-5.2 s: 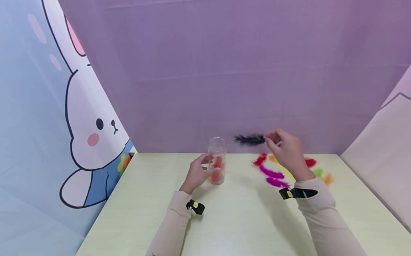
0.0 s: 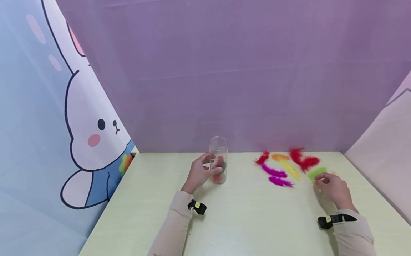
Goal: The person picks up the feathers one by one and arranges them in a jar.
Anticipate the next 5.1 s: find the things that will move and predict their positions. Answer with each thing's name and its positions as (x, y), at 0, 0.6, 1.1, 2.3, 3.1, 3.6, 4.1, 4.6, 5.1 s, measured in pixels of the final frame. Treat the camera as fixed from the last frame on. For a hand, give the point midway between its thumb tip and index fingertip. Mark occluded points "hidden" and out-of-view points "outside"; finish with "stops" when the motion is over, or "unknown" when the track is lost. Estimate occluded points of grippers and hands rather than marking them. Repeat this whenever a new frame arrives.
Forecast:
orange feather: (332, 176) (332, 176) (331, 173) hidden (311, 169) (303, 165) (298, 164) (291, 160) (282, 154)
right hand: (316, 181) (312, 184) (312, 185) (319, 165) (323, 157) (319, 156) (314, 156) (306, 155) (298, 152)

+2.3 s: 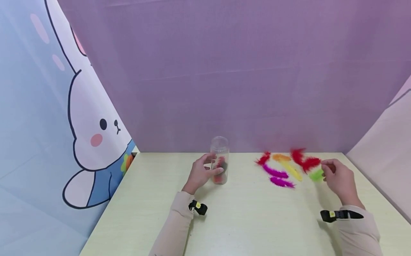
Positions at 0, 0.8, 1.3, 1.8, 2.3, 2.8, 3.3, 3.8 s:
orange feather: hidden (313, 169) (304, 165) (300, 164) (293, 161) (284, 154) (273, 146) (263, 136)
right hand: (321, 165) (324, 157) (321, 156) (315, 156) (308, 155) (300, 153) (290, 143) (279, 133)

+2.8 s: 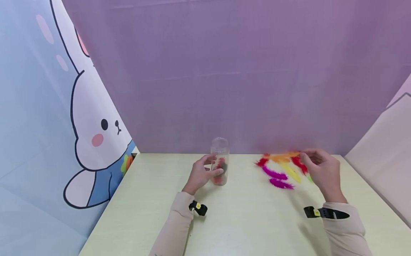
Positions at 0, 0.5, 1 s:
orange feather: (284, 156) (273, 148) (263, 138)
right hand: (300, 154) (289, 145) (279, 134)

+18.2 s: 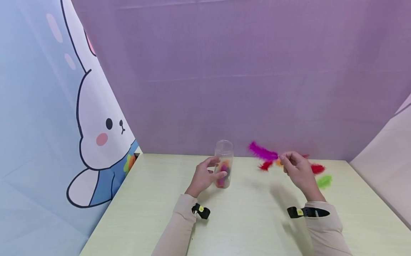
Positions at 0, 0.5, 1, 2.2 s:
long magenta feather: (263, 152) (259, 153) (255, 145) (236, 142)
right hand: (279, 158) (276, 158) (272, 148) (250, 137)

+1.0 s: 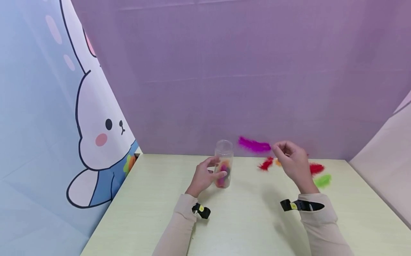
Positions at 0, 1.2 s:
long magenta feather: (254, 146) (235, 143)
right hand: (271, 148) (249, 137)

